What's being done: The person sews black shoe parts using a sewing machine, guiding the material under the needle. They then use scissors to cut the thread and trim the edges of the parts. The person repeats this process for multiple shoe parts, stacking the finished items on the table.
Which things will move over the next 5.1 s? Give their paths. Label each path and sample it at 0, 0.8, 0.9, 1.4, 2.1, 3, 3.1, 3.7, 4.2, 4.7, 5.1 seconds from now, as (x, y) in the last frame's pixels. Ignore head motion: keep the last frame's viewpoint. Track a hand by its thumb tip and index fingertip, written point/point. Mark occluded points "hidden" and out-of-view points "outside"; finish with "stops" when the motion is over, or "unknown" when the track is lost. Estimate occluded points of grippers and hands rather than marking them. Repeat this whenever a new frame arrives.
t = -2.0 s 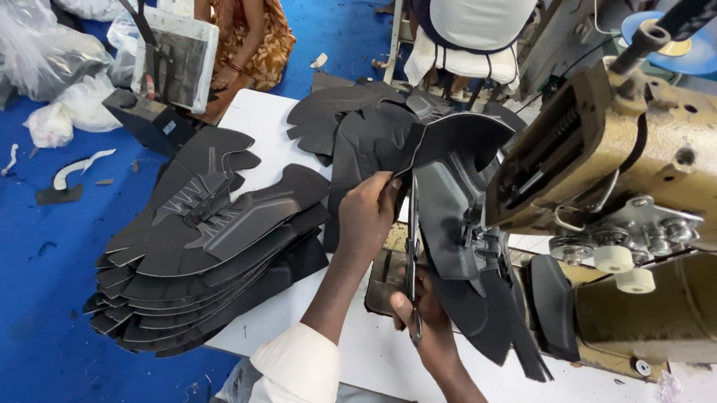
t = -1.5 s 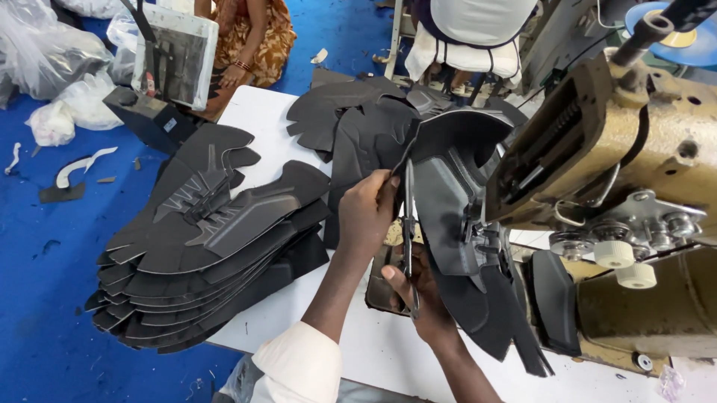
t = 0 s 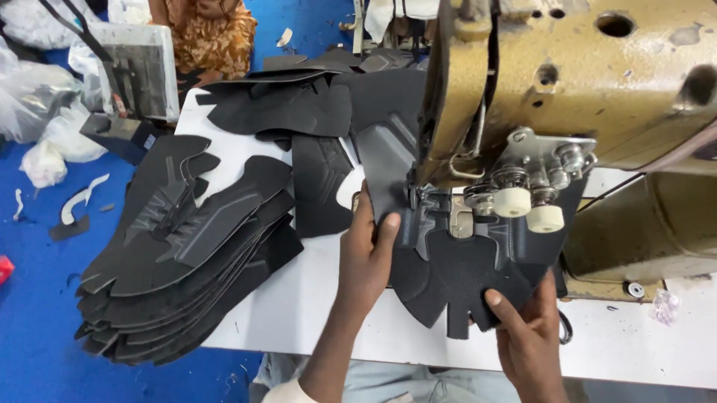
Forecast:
black shoe upper: (459, 246) (453, 253) (454, 253) (448, 243) (393, 171) (386, 173) stops
black shoe upper: (174, 222) (174, 222) (174, 222) (174, 222) (174, 222) (204, 214) (201, 211) (379, 367) (377, 375) (377, 359) (385, 382)
gray shoe side panel: hidden hidden hidden hidden hidden hidden hidden (557, 235) (538, 259) (402, 338) (334, 321)
left hand: (399, 218)/(368, 185) (389, 213)/(368, 183) (387, 210)/(368, 181) (397, 201)/(401, 190) (395, 195)/(401, 182) (235, 257)/(192, 215) (233, 250)/(187, 211) (359, 366)/(330, 329) (342, 359)/(327, 332) (319, 340)/(323, 333) (285, 350)/(324, 344)
right hand: (490, 294)/(518, 252) (499, 278)/(529, 240) (499, 275)/(527, 238) (498, 260)/(533, 223) (477, 313)/(482, 287) (444, 322)/(444, 299) (450, 326)/(449, 301) (534, 241)/(556, 211) (555, 241)/(567, 225) (422, 330)/(420, 310) (342, 337)/(343, 303)

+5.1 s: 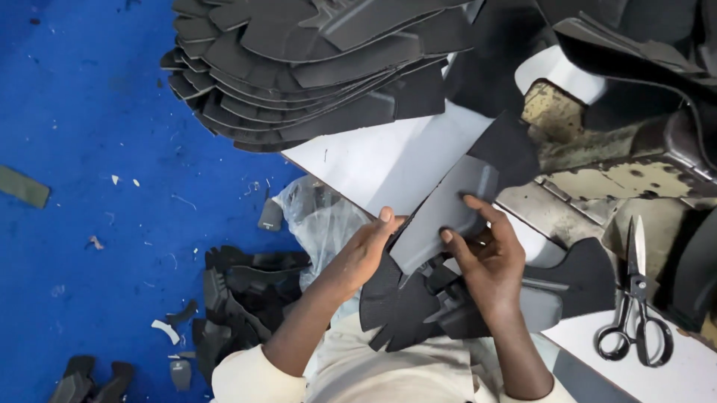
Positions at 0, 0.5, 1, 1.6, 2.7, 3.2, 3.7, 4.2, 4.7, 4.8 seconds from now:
black shoe upper: (448, 291) (446, 281) (466, 281) (474, 277) (487, 284) (516, 260) (528, 176) (552, 129) (571, 126) (571, 125)
gray shoe side panel: (445, 213) (449, 209) (445, 215) (449, 218) (477, 221) (589, 256) (605, 171) (624, 137) (643, 119) (644, 118)
left hand: (386, 215)/(404, 224) (409, 226)/(414, 236) (413, 244)/(420, 227) (412, 245)/(421, 226) (480, 216)/(468, 211) (601, 239)/(584, 215) (645, 170)/(672, 164) (668, 137)/(694, 139) (657, 115)/(679, 119) (659, 110)/(682, 112)
right hand: (445, 234)/(466, 200) (445, 229)/(467, 196) (509, 222)/(547, 189) (482, 228)/(541, 174) (489, 254)/(512, 219) (633, 310)/(646, 274) (649, 246)/(647, 209) (659, 228)/(669, 190) (650, 232)/(690, 167) (651, 231)/(695, 163)

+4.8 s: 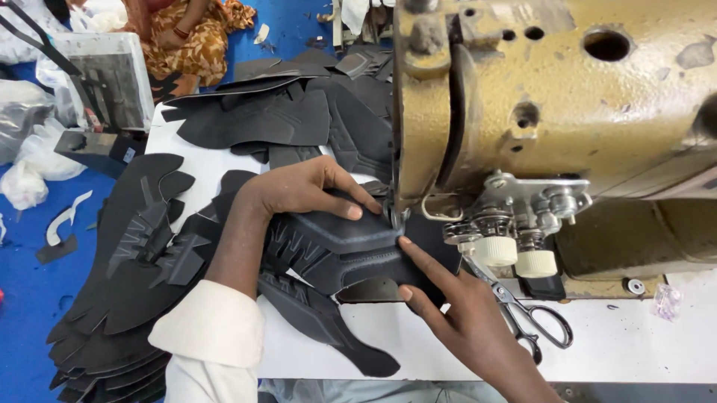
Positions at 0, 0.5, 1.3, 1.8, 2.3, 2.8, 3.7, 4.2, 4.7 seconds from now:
black-handled metal scissors: (507, 299) (507, 299) (507, 299) (507, 299) (507, 299) (507, 299) (507, 299) (531, 301) hidden
black shoe upper: (358, 138) (358, 138) (358, 138) (358, 138) (358, 138) (358, 138) (358, 138) (358, 138) (297, 199)
black shoe upper: (314, 260) (329, 282) (403, 304) (396, 306) (407, 299) (438, 288) (446, 262) (430, 254) (430, 254)
gray shoe side panel: (353, 229) (346, 242) (386, 247) (376, 245) (379, 239) (378, 223) (378, 213) (388, 231) (388, 231)
left hand: (357, 221)/(378, 210) (356, 233)/(371, 214) (378, 230)/(377, 208) (371, 250)/(372, 213) (374, 240)/(378, 210) (390, 249)/(376, 211) (402, 238)/(377, 204) (354, 230)/(318, 198) (338, 205)/(338, 188)
right hand: (403, 293)/(400, 236) (421, 262)/(417, 228) (435, 288)/(436, 256) (428, 277)/(429, 246) (433, 261)/(432, 234) (446, 233)/(437, 217) (478, 214)/(482, 187) (536, 343)/(550, 303) unknown

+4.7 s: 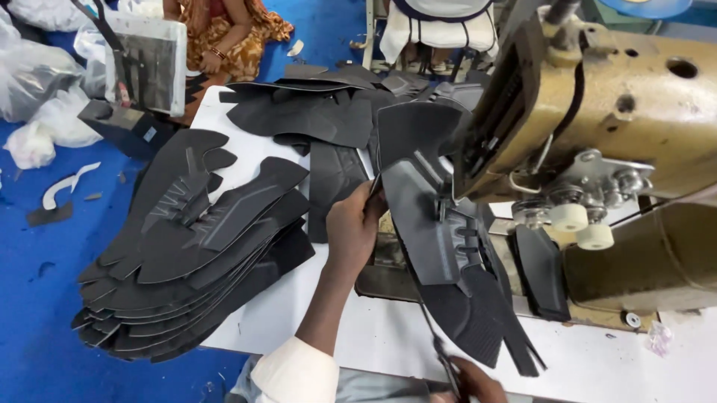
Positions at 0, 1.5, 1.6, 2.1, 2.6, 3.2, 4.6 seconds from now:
black-handled metal scissors: hidden (437, 352) (444, 394) (523, 316) (542, 326) (569, 340) (569, 340)
black shoe upper: (350, 179) (327, 89) (279, 62) (386, 81) stops
black shoe upper: (454, 241) (454, 241) (454, 241) (459, 241) (482, 269) (479, 256) (452, 222)
gray shoe side panel: (420, 222) (420, 222) (420, 222) (420, 214) (413, 218) (420, 207) (406, 172)
left hand: (377, 196)/(379, 180) (302, 149)/(307, 175) (289, 126)/(299, 147) (426, 245)/(399, 214) (421, 265)/(393, 230) (419, 246)/(396, 212) (427, 209)/(438, 195)

